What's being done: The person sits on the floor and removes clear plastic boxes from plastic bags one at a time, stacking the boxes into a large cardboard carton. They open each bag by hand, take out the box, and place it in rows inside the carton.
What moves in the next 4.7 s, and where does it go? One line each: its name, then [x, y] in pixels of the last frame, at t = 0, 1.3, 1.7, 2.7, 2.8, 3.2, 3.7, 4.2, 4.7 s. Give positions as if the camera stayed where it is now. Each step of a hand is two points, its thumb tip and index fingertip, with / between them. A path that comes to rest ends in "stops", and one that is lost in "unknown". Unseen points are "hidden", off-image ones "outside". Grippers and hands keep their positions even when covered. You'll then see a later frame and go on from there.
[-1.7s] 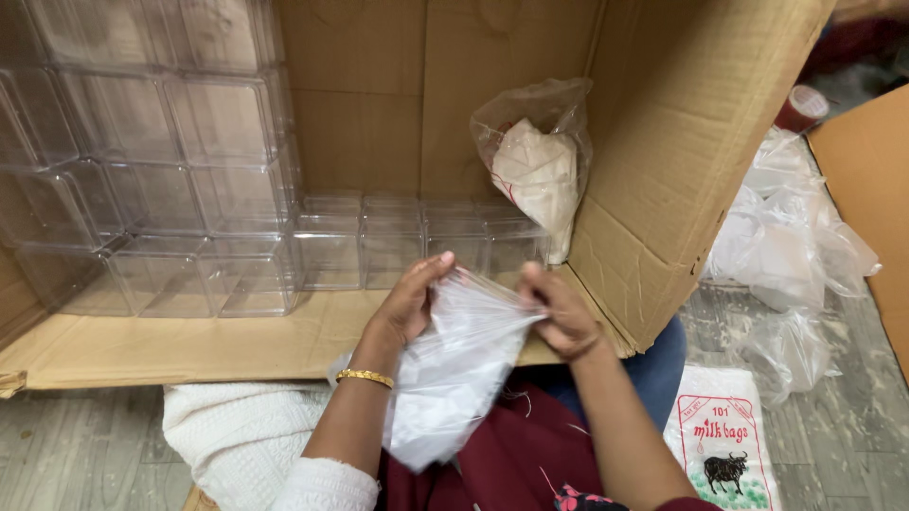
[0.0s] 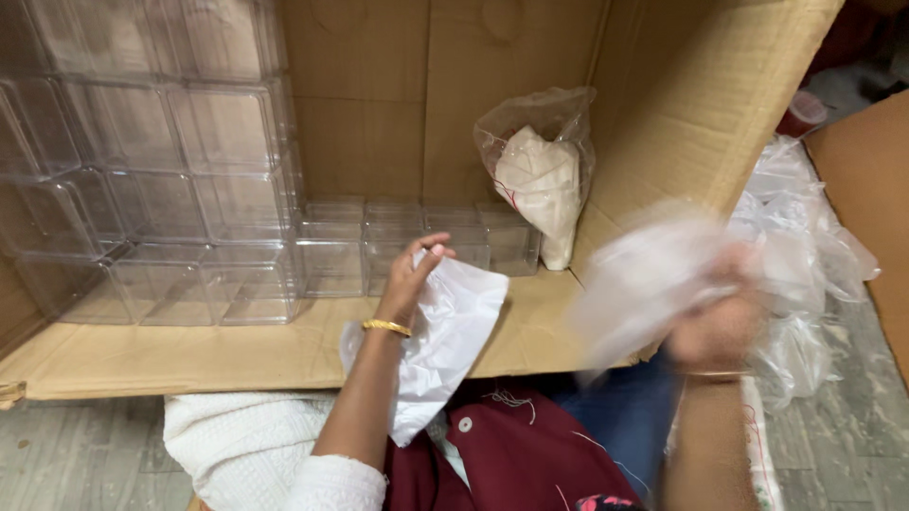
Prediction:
bunch of thin plastic bags: [433, 341] [433, 347] [424, 366] [323, 341] [321, 341] [425, 327] [431, 325] [427, 329] [391, 341]
thin clear plastic bag: [653, 284] [783, 237] [783, 237] [783, 237] [783, 237] hidden hidden hidden hidden
thin clear plastic bag: hidden hidden [451, 316] [402, 276] [403, 281] [532, 335] [800, 219] [815, 244] [815, 244]
clear plastic box: hidden hidden [460, 252] [418, 258] [421, 262] [533, 341] hidden hidden hidden
left hand: [442, 251]/[447, 238] [441, 255]/[444, 256] [428, 263]/[429, 274] [379, 243]/[371, 229] [387, 245]/[377, 235] [448, 251]/[450, 240] [431, 257]/[442, 255] [432, 257]/[442, 258] [381, 255]/[390, 266]
right hand: [761, 249]/[718, 245] [464, 265]/[463, 257] [503, 258]/[498, 275] [439, 225]/[435, 225] [448, 228]/[432, 238] [612, 293]/[567, 270] [892, 208]/[860, 218] [454, 277]/[455, 262] [462, 255]/[460, 281]

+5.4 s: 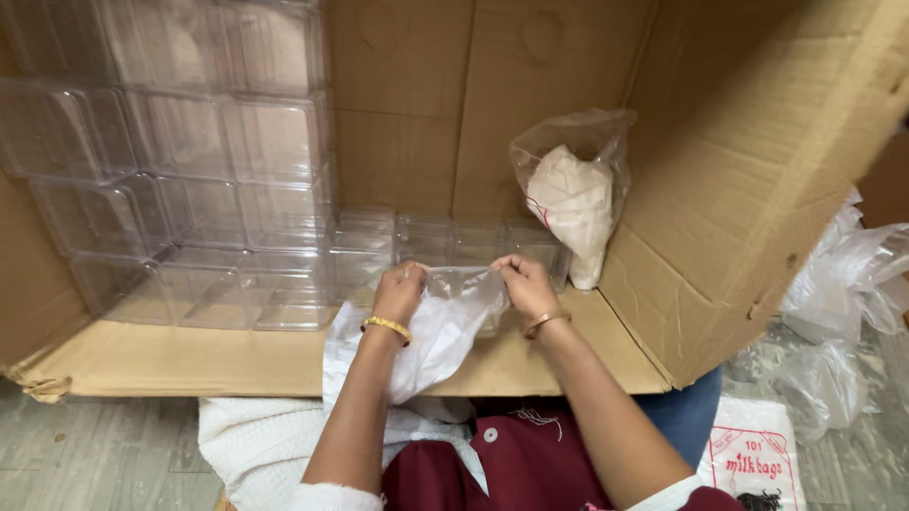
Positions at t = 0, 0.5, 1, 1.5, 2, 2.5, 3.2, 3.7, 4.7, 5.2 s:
bunch of thin plastic bags: [405, 348] [383, 356] [458, 375] [409, 333] [479, 331] [478, 326] [495, 313] [516, 318] [476, 326] [470, 322]
thin clear plastic bag: [457, 305] [463, 310] [503, 298] [501, 334] [815, 328] [847, 296] [779, 308] stops
thin clear plastic bag: hidden hidden hidden hidden hidden hidden hidden [516, 278] [496, 293] [485, 291]
clear plastic box: hidden [473, 282] [506, 291] [500, 345] [823, 342] [845, 309] hidden hidden hidden hidden
left hand: [422, 266]/[428, 273] [429, 257]/[430, 250] [462, 242]/[462, 246] [476, 249]/[478, 254] [480, 265]/[486, 262] [488, 259]/[496, 256] [497, 233]/[490, 248] [500, 243]/[494, 242] [471, 231]/[484, 227] [448, 222]/[448, 214]
right hand: [496, 263]/[487, 265] [521, 267]/[511, 267] [580, 282]/[576, 249] [561, 264]/[524, 279] [907, 327]/[865, 314] outside/[899, 258] [538, 231]/[524, 230] [551, 235]/[546, 229] [552, 241]/[545, 234] [538, 243]/[540, 239]

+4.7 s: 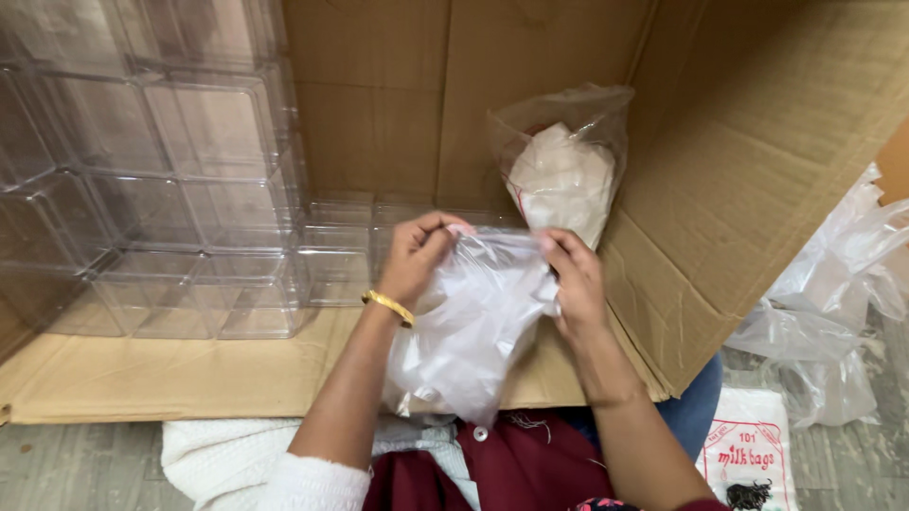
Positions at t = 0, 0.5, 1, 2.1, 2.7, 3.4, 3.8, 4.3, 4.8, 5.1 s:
bunch of thin plastic bags: [457, 338] [451, 331] [453, 379] [480, 350] [495, 319] [507, 319] [493, 376] [475, 380] stops
thin clear plastic bag: [480, 298] [468, 295] [464, 306] [477, 289] [904, 310] [865, 296] stops
clear plastic box: hidden hidden [471, 270] [492, 270] outside hidden hidden hidden hidden hidden
left hand: [451, 232]/[466, 227] [426, 220]/[427, 210] [426, 263]/[424, 258] [444, 224]/[450, 222] [471, 245]/[477, 233] [489, 278]/[484, 245] [465, 253]/[463, 219] [463, 276]/[469, 269] [465, 279]/[456, 276] [464, 280]/[464, 280]
right hand: [542, 244]/[535, 234] [526, 244]/[530, 240] [516, 253]/[510, 244] [528, 235]/[505, 235] outside/[902, 286] [729, 238]/[727, 221] [489, 276]/[495, 272] [498, 285]/[495, 279] [494, 282]/[493, 281] [496, 273]/[489, 275]

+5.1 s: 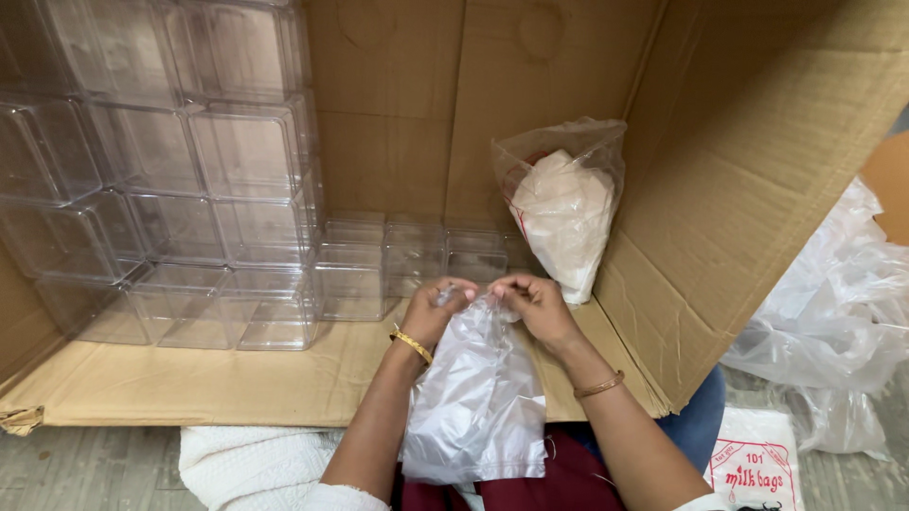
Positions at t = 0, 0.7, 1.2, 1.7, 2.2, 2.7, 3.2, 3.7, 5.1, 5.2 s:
bunch of thin plastic bags: [476, 395] [479, 376] [455, 400] [434, 418] [449, 395] [456, 388] [463, 387] [474, 403] [425, 398] [429, 404]
thin clear plastic bag: [480, 362] [475, 327] [441, 310] [488, 380] outside [838, 260] hidden hidden hidden hidden
clear plastic box: [477, 263] [477, 263] [451, 275] [498, 395] outside hidden hidden hidden hidden hidden
clear plastic box: hidden hidden hidden hidden hidden hidden hidden [523, 281] [455, 310] [455, 310]
clear plastic box: hidden hidden hidden hidden hidden hidden hidden [472, 255] [428, 271] [433, 282]
clear plastic box: hidden hidden hidden hidden hidden hidden [416, 260] [416, 260] [425, 235] [427, 247]
left hand: [470, 296]/[470, 295] [440, 277]/[445, 247] [413, 240]/[419, 234] [483, 271]/[488, 265] [464, 288]/[471, 283] [459, 289]/[467, 283] [462, 293]/[470, 287] [467, 317]/[472, 310] [422, 329]/[390, 274] [428, 349]/[404, 289]
right hand: [500, 288]/[493, 291] [521, 266]/[501, 241] [482, 237]/[473, 230] [523, 310]/[501, 322] outside [817, 258]/[804, 259] [522, 243]/[510, 217] [524, 292]/[513, 244] [384, 234]/[403, 222] [385, 243]/[410, 235]

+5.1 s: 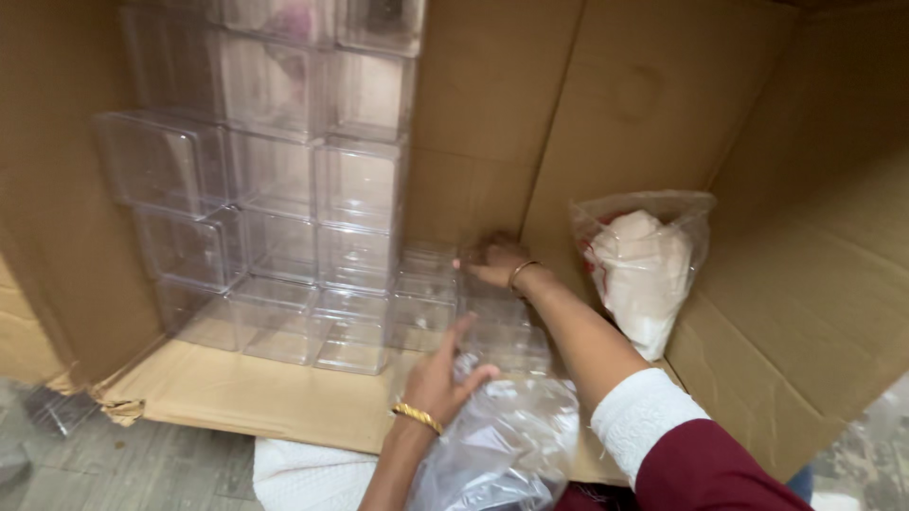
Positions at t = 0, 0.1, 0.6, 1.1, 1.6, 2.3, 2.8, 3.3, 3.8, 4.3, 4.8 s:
bunch of thin plastic bags: [497, 443] [505, 450] [537, 453] [544, 461] [534, 463] [517, 480] [500, 459] [513, 448] [502, 453] [533, 438] [522, 438]
thin clear plastic bag: hidden hidden hidden hidden hidden [538, 447] [527, 405] [556, 373] [649, 470] outside outside
clear plastic box: [508, 355] [508, 355] [508, 355] [508, 355] [508, 355] [508, 355] [536, 352] [552, 349] [643, 483] outside hidden
clear plastic box: [494, 309] [499, 321] [538, 317] stops
clear plastic box: [490, 273] [492, 284] [538, 285] stops
left hand: [499, 371]/[468, 312] [507, 393]/[484, 328] [520, 368]/[483, 314] [528, 374]/[512, 327] [533, 360]/[529, 356] [503, 360]/[511, 374] [499, 329]/[487, 318] [517, 296]/[519, 295] [568, 338]/[572, 325] [550, 332]/[558, 323] [542, 345]/[550, 332]
right hand: [454, 268]/[469, 256] [455, 278]/[475, 271] [544, 266]/[544, 239] [613, 360]/[591, 337] [564, 390]/[570, 373] [579, 370]/[571, 393] [583, 345]/[578, 326] [591, 318]/[584, 300] [710, 421]/[662, 398] outside [611, 398]/[603, 368]

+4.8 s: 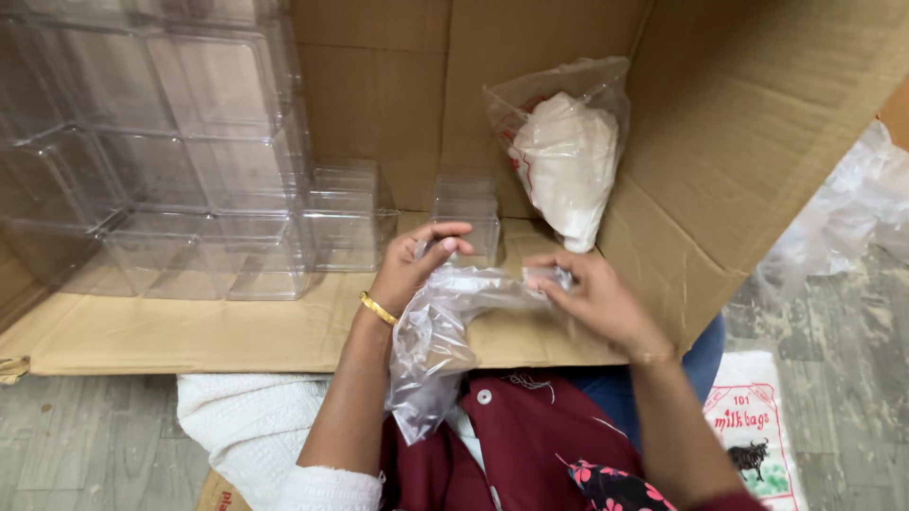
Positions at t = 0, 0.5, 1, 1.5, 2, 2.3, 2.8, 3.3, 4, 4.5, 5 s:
bunch of thin plastic bags: [440, 334] [455, 390] [458, 369] [395, 368] [433, 317] [431, 310] [426, 363] [433, 324] [426, 325] [435, 343] [437, 336]
thin clear plastic bag: hidden hidden [470, 349] [482, 318] [481, 282] [484, 247] [470, 307] [908, 251] [844, 219] stops
clear plastic box: [466, 230] [466, 230] [466, 230] [466, 230] [469, 220] [482, 218] [476, 313] [908, 256] hidden hidden hidden
left hand: [457, 243]/[468, 230] [452, 253]/[461, 235] [461, 272]/[466, 255] [425, 240]/[428, 258] [433, 211]/[427, 200] [442, 172]/[444, 171] [481, 205]/[481, 201] [456, 222]/[460, 203] [435, 212]/[462, 201] [455, 229]/[464, 221] [465, 246]/[479, 244]
right hand: [519, 281]/[515, 256] [468, 286]/[465, 270] [492, 271]/[492, 267] [558, 247]/[550, 260] [514, 213]/[508, 197] [515, 178]/[507, 163] [508, 236]/[476, 245] outside [487, 255]/[486, 198] [503, 242]/[498, 240] [506, 229]/[500, 230]

